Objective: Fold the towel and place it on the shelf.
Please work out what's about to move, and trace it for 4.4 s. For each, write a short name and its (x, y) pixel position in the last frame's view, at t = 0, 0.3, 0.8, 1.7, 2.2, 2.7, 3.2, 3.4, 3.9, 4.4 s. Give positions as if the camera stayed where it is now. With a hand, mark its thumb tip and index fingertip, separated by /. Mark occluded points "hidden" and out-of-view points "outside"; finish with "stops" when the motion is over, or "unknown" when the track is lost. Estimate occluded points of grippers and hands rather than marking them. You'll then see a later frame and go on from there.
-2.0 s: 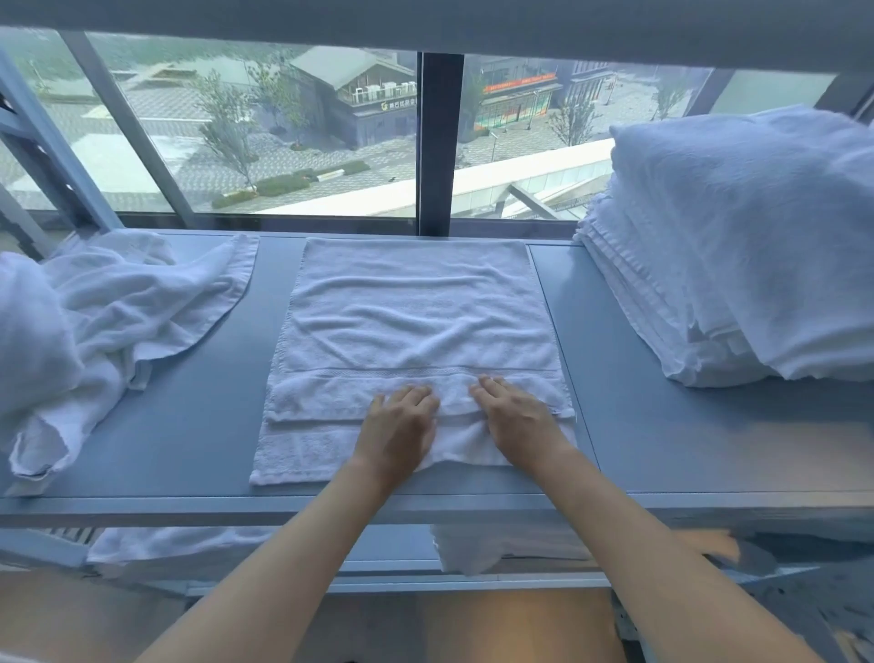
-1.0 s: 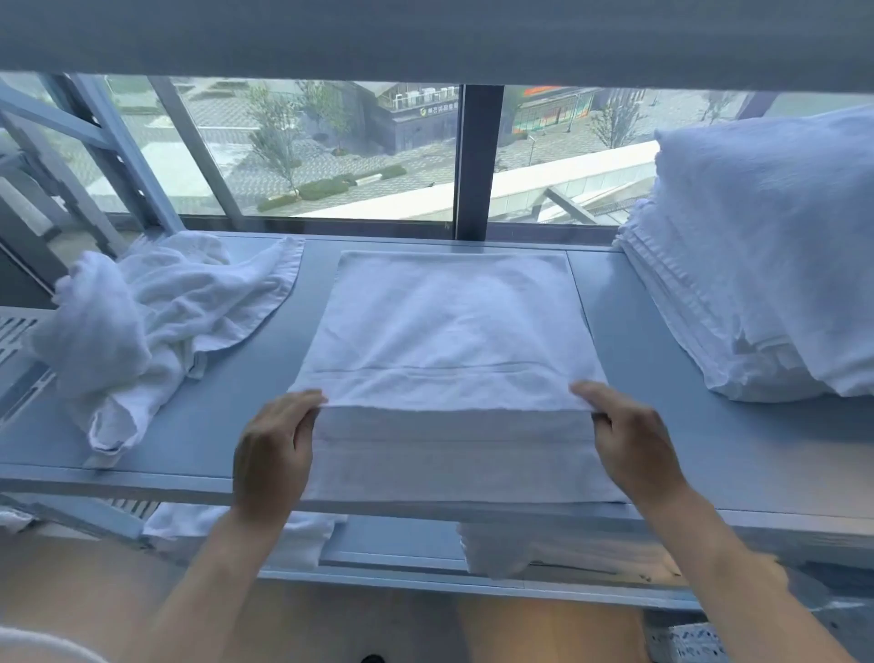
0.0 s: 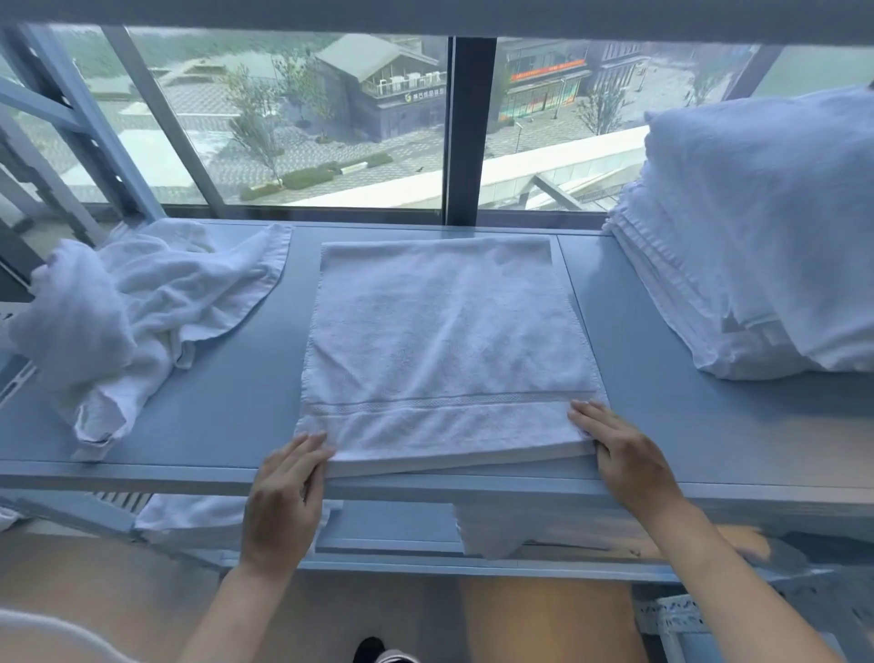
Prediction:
white hand towel with label: (447, 355) (443, 359) (442, 365) (441, 392) (436, 404) (437, 411) (442, 410) (440, 412) (444, 421) (444, 433)
left hand: (318, 464)/(329, 454) (312, 467)/(322, 455) (362, 438)/(364, 434) (444, 401)/(430, 366) (437, 423)/(426, 386) (449, 417)/(442, 377) (376, 390)/(367, 358) (358, 392)/(350, 359) (388, 482)/(387, 433) (384, 491)/(386, 445)
right hand: (604, 441)/(573, 414) (612, 453)/(579, 422) (604, 438)/(580, 435) (516, 442)/(520, 417) (519, 369)/(526, 337) (531, 340)/(540, 314) (470, 400)/(474, 362) (466, 397)/(469, 358) (518, 461)/(510, 416) (514, 479)/(512, 426)

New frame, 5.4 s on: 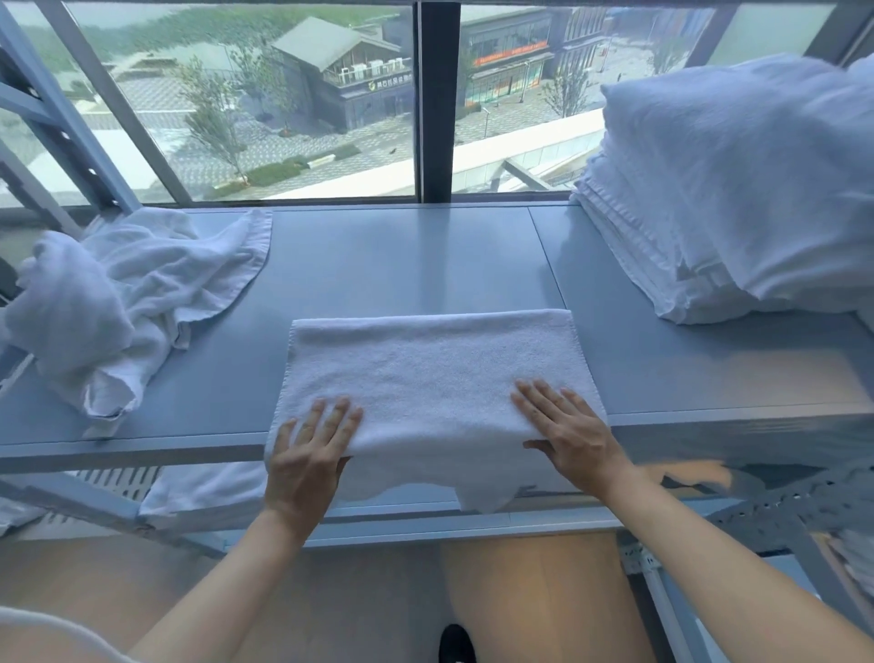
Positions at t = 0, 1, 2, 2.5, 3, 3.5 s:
white hand towel with label: (434, 407) (397, 537) (447, 349) (434, 363) (414, 377) (416, 368)
left hand: (349, 440)/(352, 413) (196, 527)/(232, 503) (296, 311)/(320, 285) (411, 401)/(412, 365) (378, 462)/(399, 409) (296, 423)/(332, 404)
right hand: (530, 438)/(520, 392) (605, 508)/(562, 479) (567, 287)/(544, 262) (479, 381)/(477, 347) (449, 440)/(423, 396) (559, 410)/(526, 388)

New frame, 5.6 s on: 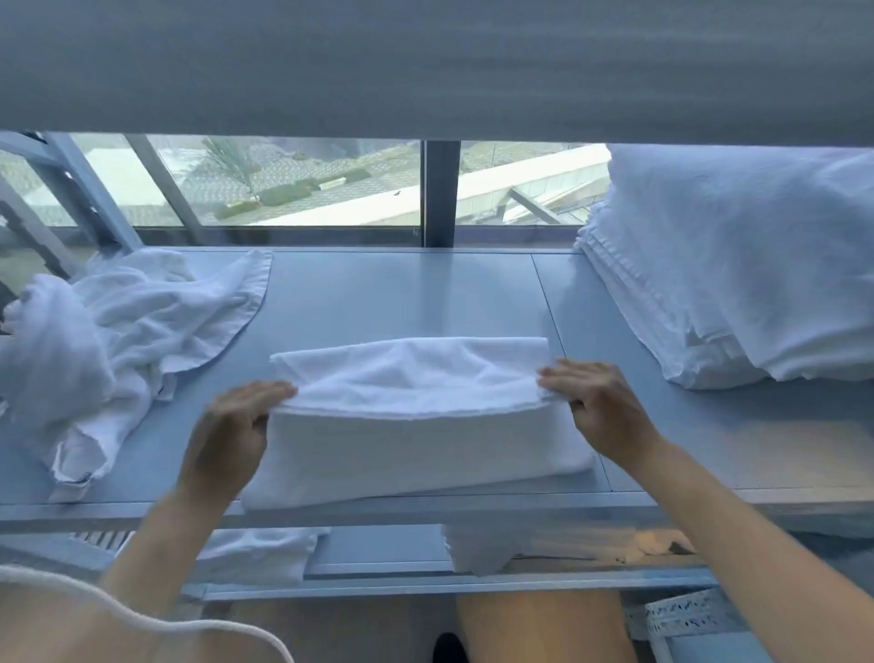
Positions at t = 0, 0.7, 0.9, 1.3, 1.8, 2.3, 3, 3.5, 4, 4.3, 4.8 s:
white hand towel with label: (418, 417) (420, 429) (418, 432) (427, 432) (429, 435) (417, 429) (405, 452) (404, 474) (393, 476) (372, 513) (403, 607)
left hand: (252, 415)/(288, 392) (272, 505)/(307, 477) (293, 525)/(311, 506) (308, 512)/(311, 516) (373, 427)/(374, 388) (365, 434)/(354, 393) (372, 487)/(371, 431) (369, 540)/(373, 472) (340, 546)/(360, 498) (329, 572)/(319, 568) outside
right hand: (589, 403)/(545, 383) (601, 463)/(555, 442) (609, 460)/(562, 434) (629, 462)/(584, 442) (494, 394)/(502, 360) (434, 406)/(459, 378) (406, 491)/(392, 429) (426, 529)/(420, 455) (435, 527)/(420, 476) (463, 547)/(432, 529) (523, 644)/(483, 614)

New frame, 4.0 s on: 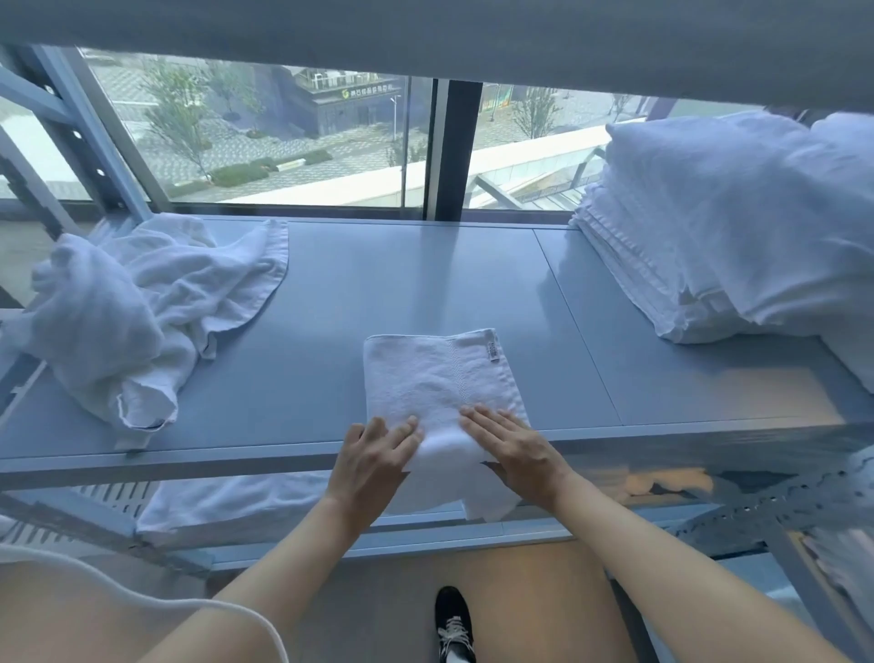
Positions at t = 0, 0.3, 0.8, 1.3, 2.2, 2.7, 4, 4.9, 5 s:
white hand towel with label: (440, 417) (427, 453) (475, 543) outside (452, 432) (454, 357) (433, 336) (425, 344) (427, 345)
left hand: (395, 479)/(413, 436) (399, 493)/(391, 490) (442, 577)/(439, 563) (540, 644)/(550, 631) (399, 387)/(398, 369) (363, 371)/(386, 340) (387, 394)/(416, 380) (390, 402)/(401, 403) (407, 376)/(417, 362)
right hand: (479, 459)/(465, 416) (511, 469)/(484, 455) (574, 533)/(540, 514) (691, 631)/(661, 607) (506, 369)/(479, 358) (444, 359)/(449, 338) (487, 401)/(469, 370) (486, 407)/(475, 397) (448, 380)/(440, 354)

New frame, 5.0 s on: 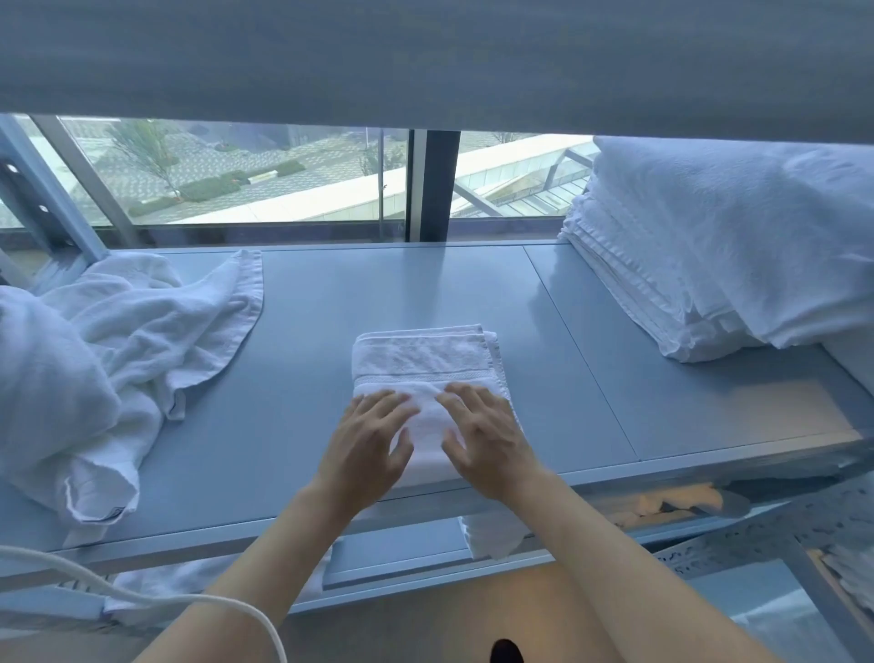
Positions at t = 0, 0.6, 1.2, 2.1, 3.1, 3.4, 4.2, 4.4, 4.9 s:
white hand towel with label: (430, 403) (446, 401) (576, 365) (631, 350) (618, 350) stops
crumpled white towel: (116, 338) (116, 338) (116, 338) (116, 338) (116, 338) (115, 352) (196, 341) (302, 341) (397, 359)
left hand: (405, 428)/(415, 411) (416, 430)/(412, 385) (554, 395)/(540, 356) (545, 367)/(522, 338) (101, 444)/(66, 398) (43, 460)/(60, 445) (155, 355)/(166, 348) (312, 361)/(318, 354) (383, 407)/(373, 365)
right hand: (451, 430)/(440, 399) (473, 396)/(483, 359) (579, 394)/(574, 358) (609, 370)/(602, 341) (131, 401)/(127, 346) (88, 424)/(47, 343) (276, 318)/(270, 305) (401, 321)/(390, 302) (507, 346)/(475, 326)

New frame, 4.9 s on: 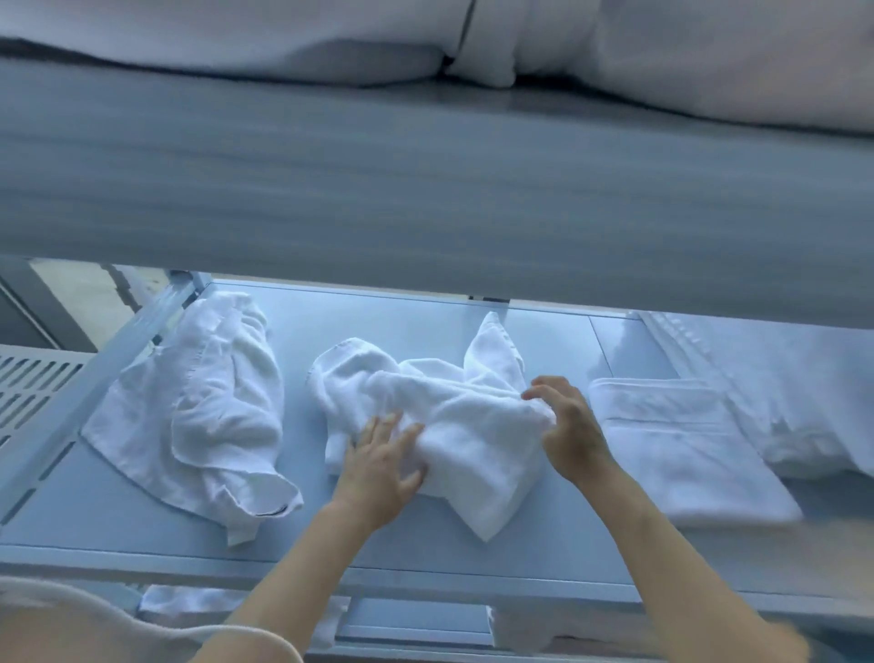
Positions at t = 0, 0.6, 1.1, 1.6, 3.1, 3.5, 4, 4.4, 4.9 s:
crumpled white towel: (444, 417) (442, 500) (455, 468) (456, 440) (471, 527) (460, 523) (465, 529) (474, 541) (485, 557)
left hand: (422, 469)/(419, 424) (382, 477)/(392, 444) (351, 416)/(345, 412) (377, 482)/(374, 448) (444, 503)/(439, 450) (406, 445)/(405, 453) (442, 529)/(451, 487) (428, 521)/(412, 461) (404, 558)/(400, 520)
right hand: (558, 429)/(526, 402) (460, 462)/(463, 435) (550, 406)/(549, 399) (481, 459)/(489, 428) (493, 490)/(511, 448) (515, 492)/(532, 458) (554, 533)/(576, 504) (517, 501)/(526, 451) (547, 567)/(550, 515)

